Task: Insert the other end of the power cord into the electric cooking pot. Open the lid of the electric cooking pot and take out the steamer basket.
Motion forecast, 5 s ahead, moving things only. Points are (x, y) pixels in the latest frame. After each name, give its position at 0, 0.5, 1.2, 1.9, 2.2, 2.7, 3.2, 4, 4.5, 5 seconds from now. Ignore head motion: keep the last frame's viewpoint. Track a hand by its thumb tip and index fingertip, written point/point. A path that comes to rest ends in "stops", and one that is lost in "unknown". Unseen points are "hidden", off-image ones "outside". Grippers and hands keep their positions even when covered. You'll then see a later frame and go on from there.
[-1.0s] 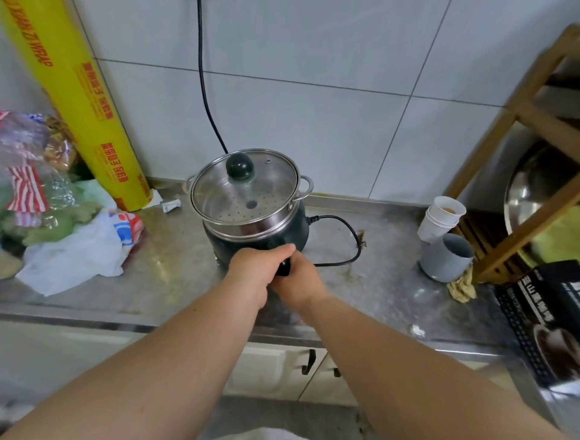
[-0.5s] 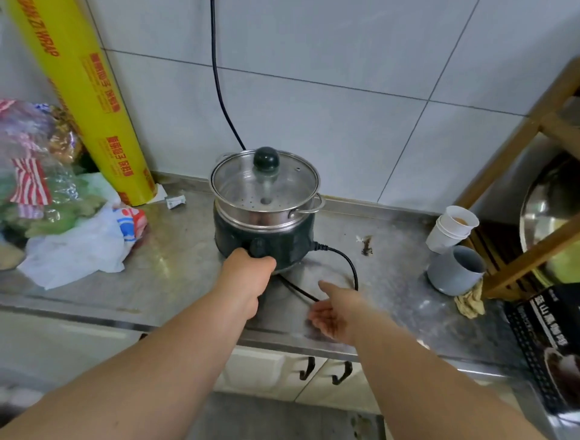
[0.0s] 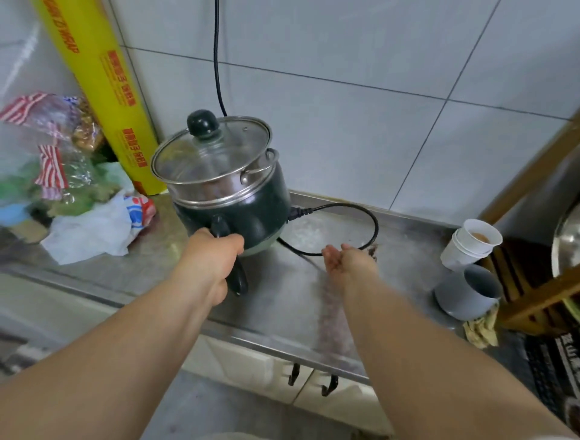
dark green electric cooking pot: (236, 220) (231, 243) (252, 247) (255, 245) (251, 247) stops
glass lid with green knob: (211, 149) (225, 177) (248, 185) (247, 180) (247, 180) (247, 180) (260, 186) (203, 164) (262, 180) (268, 205)
steel steamer basket: (222, 184) (229, 211) (252, 218) (253, 217) (253, 217) (253, 217) (253, 217) (260, 188) (394, 197) (382, 220)
black power cord: (367, 240) (346, 192) (336, 200) (341, 195) stops
left hand: (243, 244)/(232, 234) (238, 264)/(230, 259) (290, 264)/(277, 264) (317, 265)/(321, 278) (348, 281)/(354, 283) (302, 174)/(312, 144) (270, 164)/(268, 150) (192, 128)/(194, 107) (261, 152)/(265, 135) (269, 183)/(273, 168)
right hand: (341, 256)/(333, 245) (368, 236)/(374, 205) (368, 217)/(362, 216) (383, 215)/(376, 217) (427, 270)/(412, 269) (402, 273)/(387, 273) (342, 225)/(333, 227) (314, 185)/(302, 185) (453, 233)/(439, 224) (439, 259)/(425, 252)

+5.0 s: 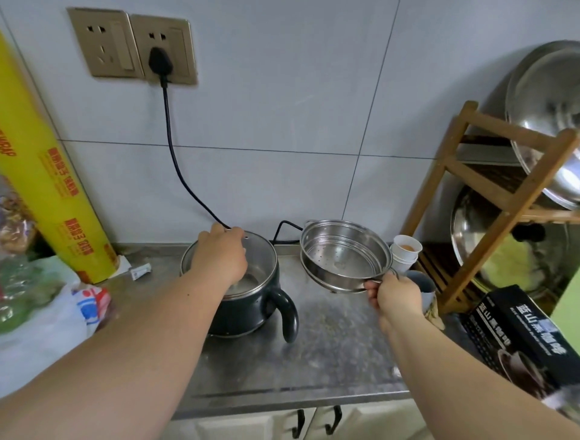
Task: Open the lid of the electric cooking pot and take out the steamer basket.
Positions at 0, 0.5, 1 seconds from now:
glass lid with green knob: (240, 264) (227, 263) (228, 263)
steel steamer basket: (344, 255) (352, 268) (371, 325)
left hand: (241, 244)/(240, 230) (266, 243)/(261, 217) (338, 335)/(341, 318)
right hand: (390, 274)/(380, 272) (401, 288)/(387, 289) (419, 343)/(405, 344)

